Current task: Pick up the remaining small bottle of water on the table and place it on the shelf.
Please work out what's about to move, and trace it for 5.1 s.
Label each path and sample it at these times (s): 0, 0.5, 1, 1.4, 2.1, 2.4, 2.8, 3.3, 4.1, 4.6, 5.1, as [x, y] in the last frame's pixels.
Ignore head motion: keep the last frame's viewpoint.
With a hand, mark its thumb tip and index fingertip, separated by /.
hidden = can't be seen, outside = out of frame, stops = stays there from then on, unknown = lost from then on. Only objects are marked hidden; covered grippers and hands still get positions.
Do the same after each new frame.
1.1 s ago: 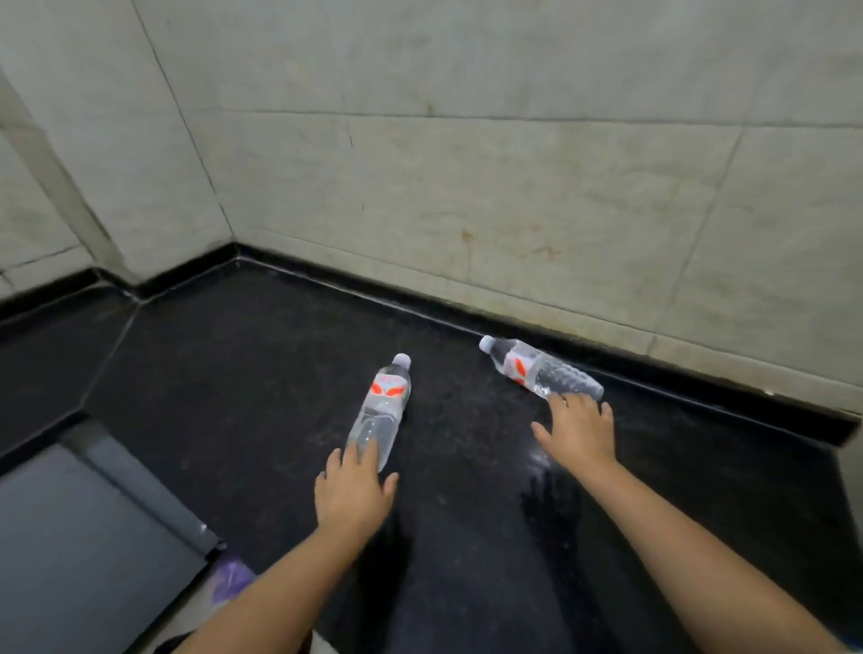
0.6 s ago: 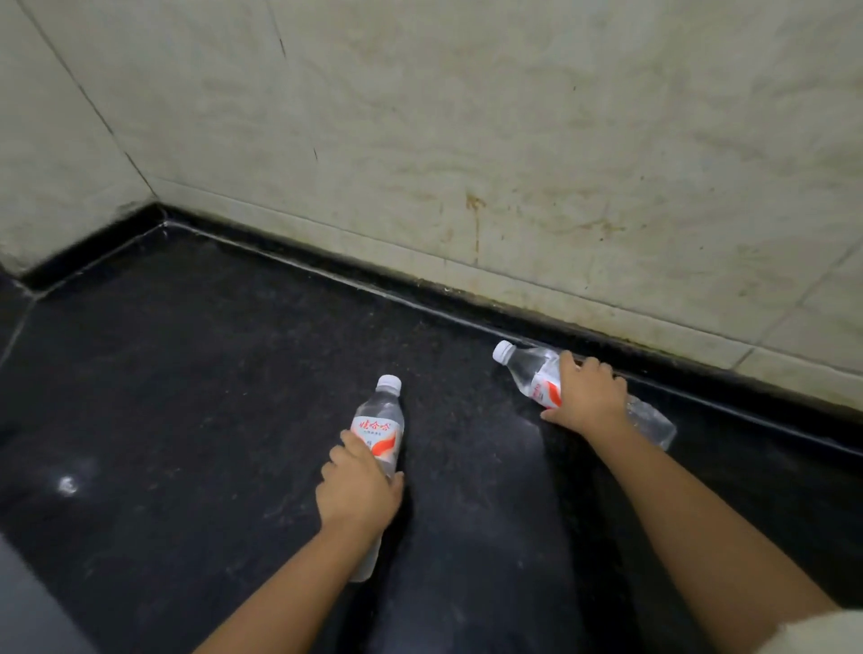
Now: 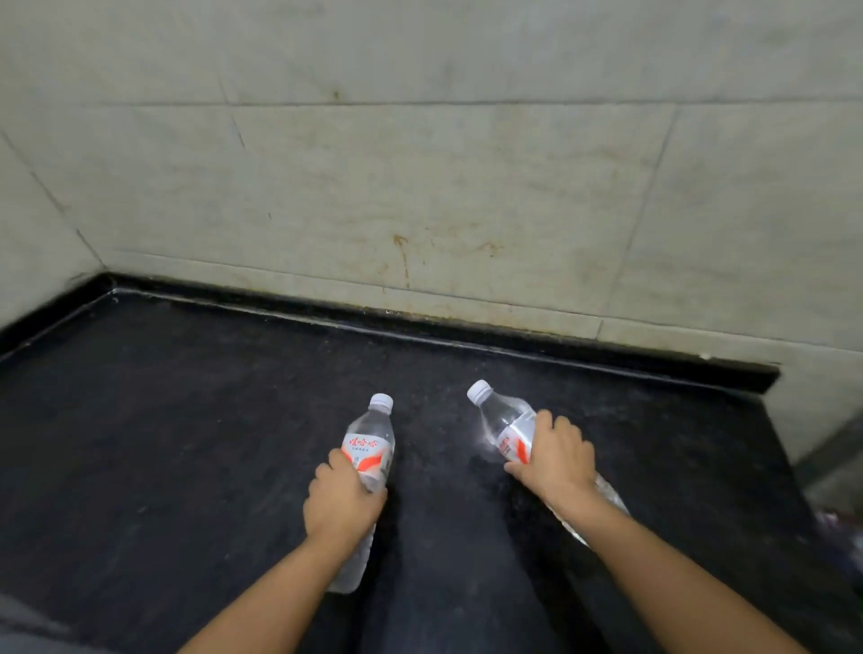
small clear water bottle with red and white label: [361, 488] [752, 531] hidden hidden outside outside outside outside hidden outside hidden
small clear water bottle with red and white label: [545, 461] outside hidden hidden hidden hidden hidden hidden hidden hidden hidden
left hand: [370, 476]/[339, 463] [807, 549]/[676, 432] unknown
right hand: [502, 458]/[538, 416] outside unknown

